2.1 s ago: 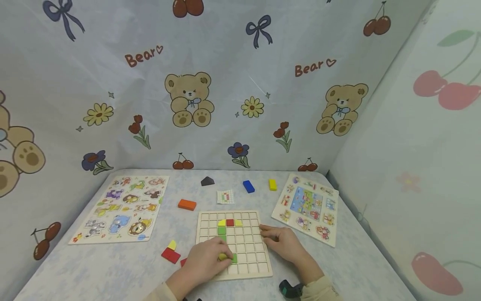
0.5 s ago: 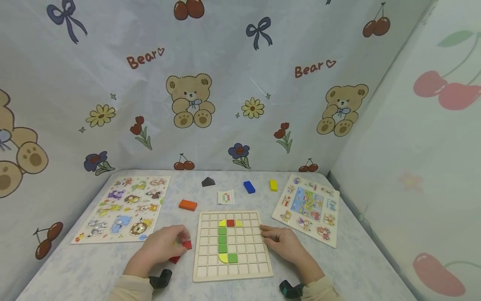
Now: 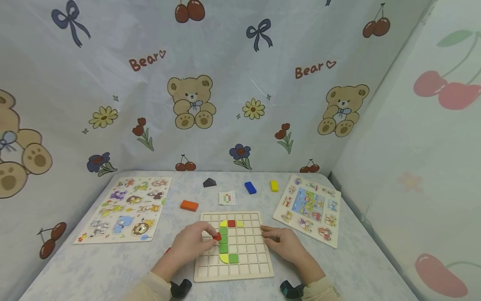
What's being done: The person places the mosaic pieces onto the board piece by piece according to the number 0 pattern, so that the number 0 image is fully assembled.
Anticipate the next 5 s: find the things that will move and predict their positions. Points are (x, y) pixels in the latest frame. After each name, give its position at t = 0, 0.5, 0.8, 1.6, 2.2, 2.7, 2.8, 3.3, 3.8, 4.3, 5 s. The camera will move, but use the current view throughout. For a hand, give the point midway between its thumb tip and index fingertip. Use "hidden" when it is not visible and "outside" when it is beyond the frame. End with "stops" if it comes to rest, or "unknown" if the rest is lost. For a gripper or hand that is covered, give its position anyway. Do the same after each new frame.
red square tile: (217, 237) (237, 234) (241, 234) stops
red square tile: (168, 251) (168, 251) (168, 251) (168, 251) (168, 251) (173, 253) (173, 253) (199, 245) (233, 240) (242, 240) (241, 239)
left hand: (219, 241) (241, 239) (243, 237) (213, 235) (171, 257) (176, 254) (176, 255) (203, 247) (237, 245) (246, 245) (215, 240)

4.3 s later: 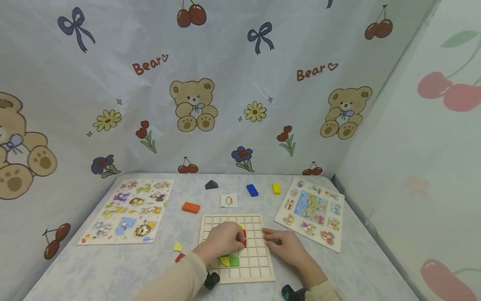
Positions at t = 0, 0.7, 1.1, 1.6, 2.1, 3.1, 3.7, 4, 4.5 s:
red square tile: (180, 258) (180, 258) (180, 258) (183, 254) (214, 255) (244, 250) stops
left hand: (247, 248) (216, 242) (187, 253) (187, 255) (218, 258) (246, 256) (184, 241) (180, 250) (182, 249)

